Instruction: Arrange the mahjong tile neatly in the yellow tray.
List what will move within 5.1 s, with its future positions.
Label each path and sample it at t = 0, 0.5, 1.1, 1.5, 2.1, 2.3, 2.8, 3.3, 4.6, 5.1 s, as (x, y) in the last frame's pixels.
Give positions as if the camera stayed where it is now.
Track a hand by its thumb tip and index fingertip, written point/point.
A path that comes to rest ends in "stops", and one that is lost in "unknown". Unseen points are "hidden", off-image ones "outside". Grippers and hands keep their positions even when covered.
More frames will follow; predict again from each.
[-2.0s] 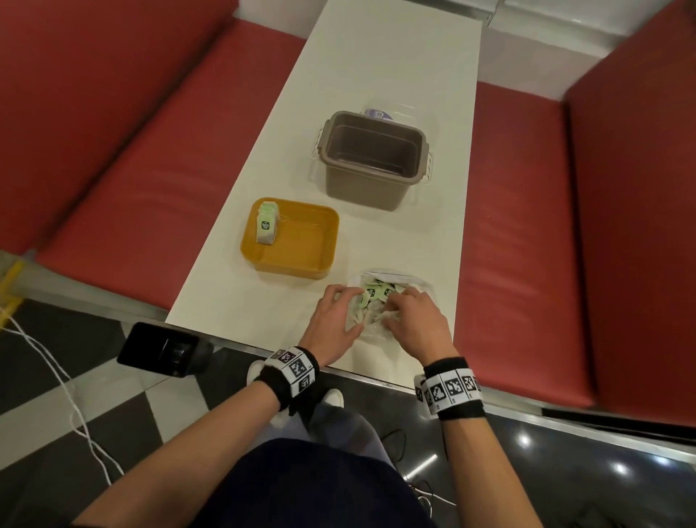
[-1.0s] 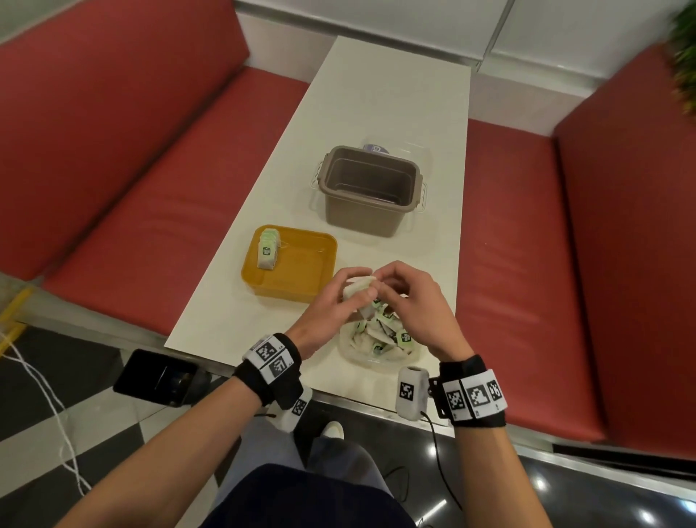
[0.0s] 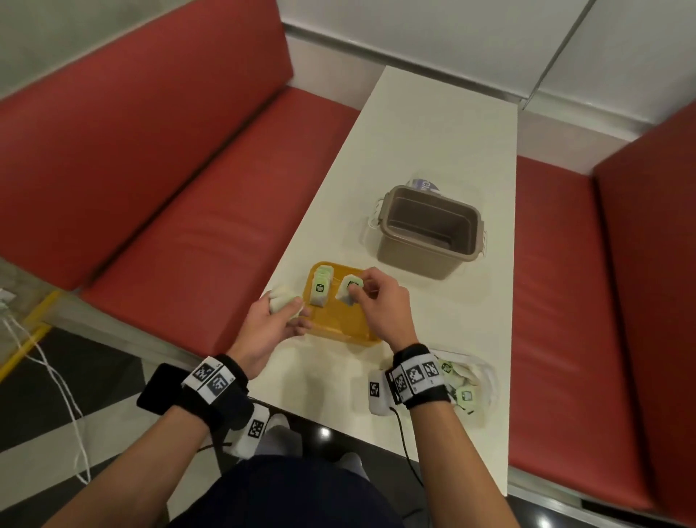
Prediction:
bunch of green-and-white packets: (283, 302) (272, 298) (283, 302) (285, 302) (275, 281) (280, 273) (276, 268) (289, 275) (279, 283) (293, 276)
green-and-white tile packet: (349, 287) (316, 292) (316, 294) (316, 291) (312, 292) (312, 292) hidden hidden hidden hidden
green-and-white tile packet: hidden hidden hidden hidden hidden (262, 263) (263, 256) (287, 252) (302, 287) (301, 290)
left hand: (300, 300)/(301, 299) (291, 300)/(283, 294) (299, 312)/(291, 298) (299, 316)/(291, 299) (281, 291)/(288, 279) (289, 278)/(292, 270) (302, 280)/(295, 268) (306, 278)/(310, 277) (288, 293)/(291, 285) (300, 283)/(304, 273)
right hand: (352, 286)/(355, 287) (319, 293)/(320, 293) (313, 313)/(334, 296) (316, 308)/(326, 294) (312, 310)/(334, 295) (320, 274)/(332, 274) (307, 271)/(311, 280) (318, 256)/(315, 259) (317, 299)/(319, 295) (317, 309)/(328, 293)

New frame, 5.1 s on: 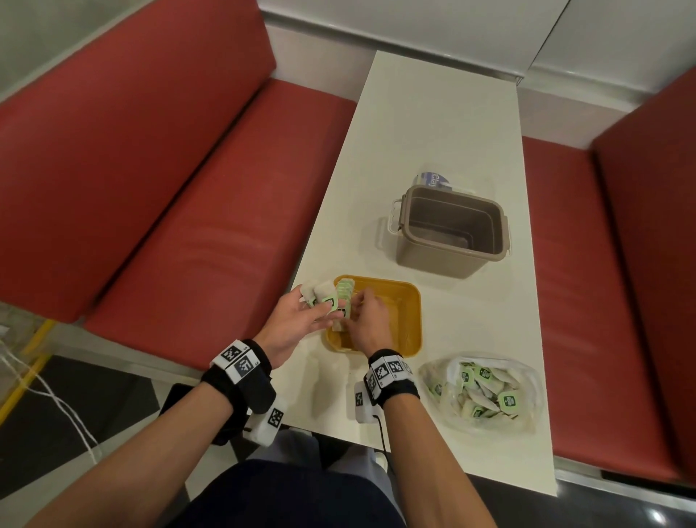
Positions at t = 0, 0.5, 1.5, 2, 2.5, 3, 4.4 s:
bunch of green-and-white packets: (321, 296) (315, 294) (316, 298) (308, 314) (310, 315) hidden hidden
green-and-white tile packet: hidden (339, 288) (346, 280) (339, 318) (341, 317) hidden hidden
green-and-white tile packet: hidden hidden hidden hidden hidden (328, 314) (352, 280)
left hand: (330, 304)/(332, 291) (340, 301)/(335, 286) (341, 295)/(335, 297) (327, 318)/(315, 315) (328, 325)/(316, 319) (329, 321)/(329, 293) (347, 296)/(343, 289)
right hand: (343, 323)/(353, 306) (345, 284)/(345, 290) (349, 287)/(353, 272) (342, 328)/(351, 313) (333, 330)/(353, 311) (329, 295)/(332, 289) (351, 289)/(355, 286)

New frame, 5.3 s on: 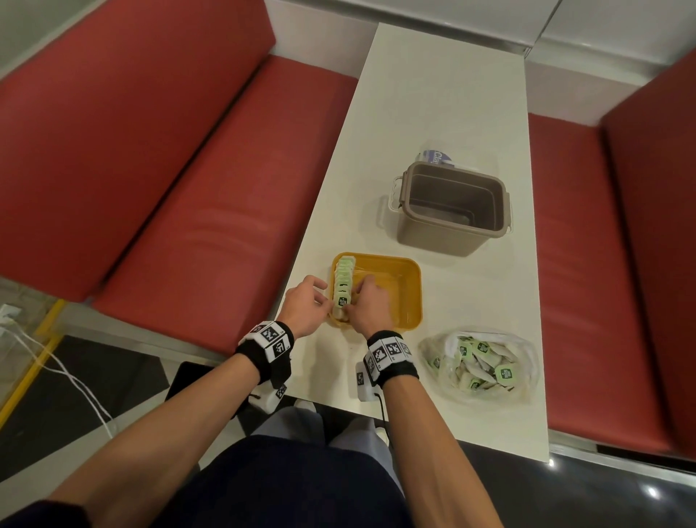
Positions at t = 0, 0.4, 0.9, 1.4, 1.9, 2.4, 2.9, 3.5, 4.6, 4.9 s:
bunch of green-and-white packets: hidden hidden hidden hidden hidden hidden (466, 357) (469, 357) (437, 327) (397, 304)
green-and-white tile packet: hidden hidden hidden hidden hidden hidden hidden hidden (444, 319) (405, 295)
left hand: (329, 301)/(325, 289) (330, 302)/(329, 289) (332, 303)/(330, 289) (335, 291)/(328, 270) (456, 341)/(459, 335) (448, 377)/(462, 347) (452, 375)/(459, 341) (458, 374)/(463, 340) (453, 333)/(448, 302) (415, 309)/(414, 284)
right hand: (345, 307)/(359, 291) (335, 312)/(354, 297) (341, 306)/(349, 299) (360, 289)/(372, 277) (512, 332)/(510, 330) (480, 365)/(484, 352) (481, 365)/(486, 351) (483, 366)/(485, 362) (465, 301)/(451, 312) (416, 302)/(415, 300)

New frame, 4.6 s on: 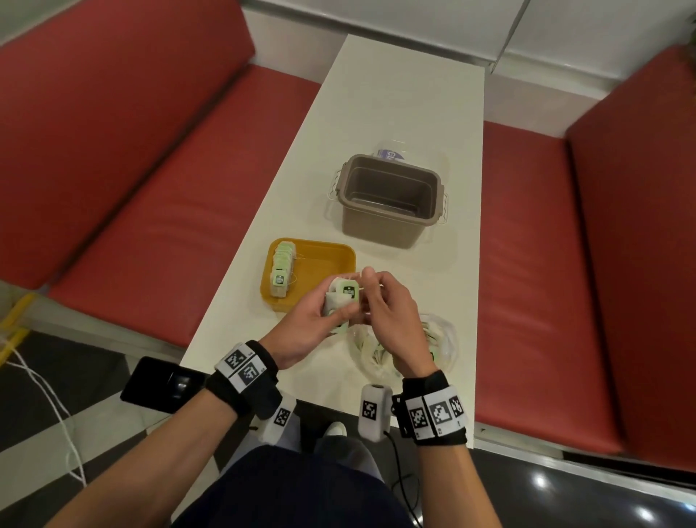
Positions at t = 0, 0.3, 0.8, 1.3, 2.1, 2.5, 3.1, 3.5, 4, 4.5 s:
bunch of green-and-white packets: (340, 298) (303, 276) (255, 257) (242, 253) (232, 275) (248, 281) (237, 266) (232, 243) (229, 249) (239, 263)
green-and-white tile packet: (348, 291) (312, 268) (286, 247) (269, 245) (277, 285) (277, 285) (264, 275) stops
green-and-white tile packet: hidden hidden hidden hidden hidden hidden hidden (235, 236) (247, 240) (265, 249)
left hand: (355, 304)/(358, 277) (318, 280)/(323, 258) (278, 261)/(275, 253) (267, 260)/(260, 253) (247, 277)/(242, 272) (260, 290)/(259, 273) (249, 276)/(249, 263) (239, 248)/(242, 231) (235, 237)/(236, 231) (261, 260)/(265, 258)
right hand: (362, 270)/(356, 285) (322, 274)/(322, 273) (294, 249)/(298, 252) (279, 238)/(278, 238) (287, 276)/(292, 266) (272, 299)/(293, 284) (281, 266)/(300, 258) (245, 247)/(257, 261) (257, 249)/(264, 254) (275, 246)/(264, 238)

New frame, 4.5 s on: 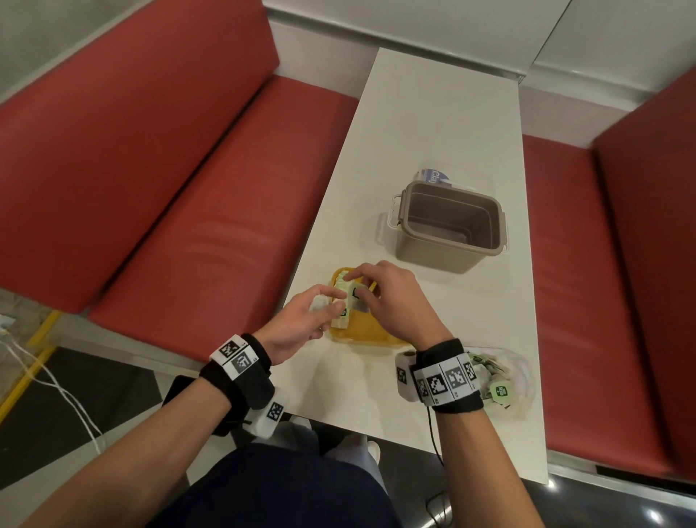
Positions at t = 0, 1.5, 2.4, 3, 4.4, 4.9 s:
bunch of green-and-white packets: (320, 304) (316, 317) (316, 318) (309, 303) hidden hidden
green-and-white tile packet: (357, 294) (341, 317) stops
left hand: (344, 301)/(343, 296) (334, 322)/(326, 313) (333, 324)/(328, 314) (318, 316)/(321, 300) (331, 292)/(343, 293) (347, 302)/(347, 293)
right hand: (359, 286)/(347, 278) (344, 314)/(352, 310) (334, 327)/(361, 301) (347, 303)/(364, 294) (365, 289)/(359, 274) (358, 287)/(356, 274)

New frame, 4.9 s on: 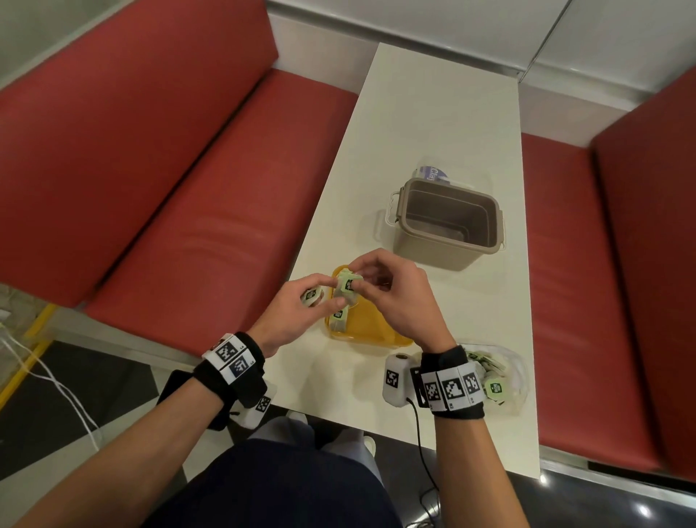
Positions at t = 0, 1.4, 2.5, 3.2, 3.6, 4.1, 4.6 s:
green-and-white tile packet: (348, 286) (341, 317) (342, 318) hidden hidden hidden hidden
green-and-white tile packet: (312, 296) (309, 310) (344, 288) (342, 316) stops
left hand: (344, 298)/(345, 289) (300, 308)/(316, 302) (339, 302)/(336, 291) (327, 314)/(323, 305) (329, 317)/(325, 306) stops
right hand: (355, 283)/(354, 271) (343, 322)/(345, 312) (345, 299)/(348, 291) (342, 321)/(361, 310) (332, 326)/(347, 321) (333, 323)/(343, 305) (342, 318)/(346, 282)

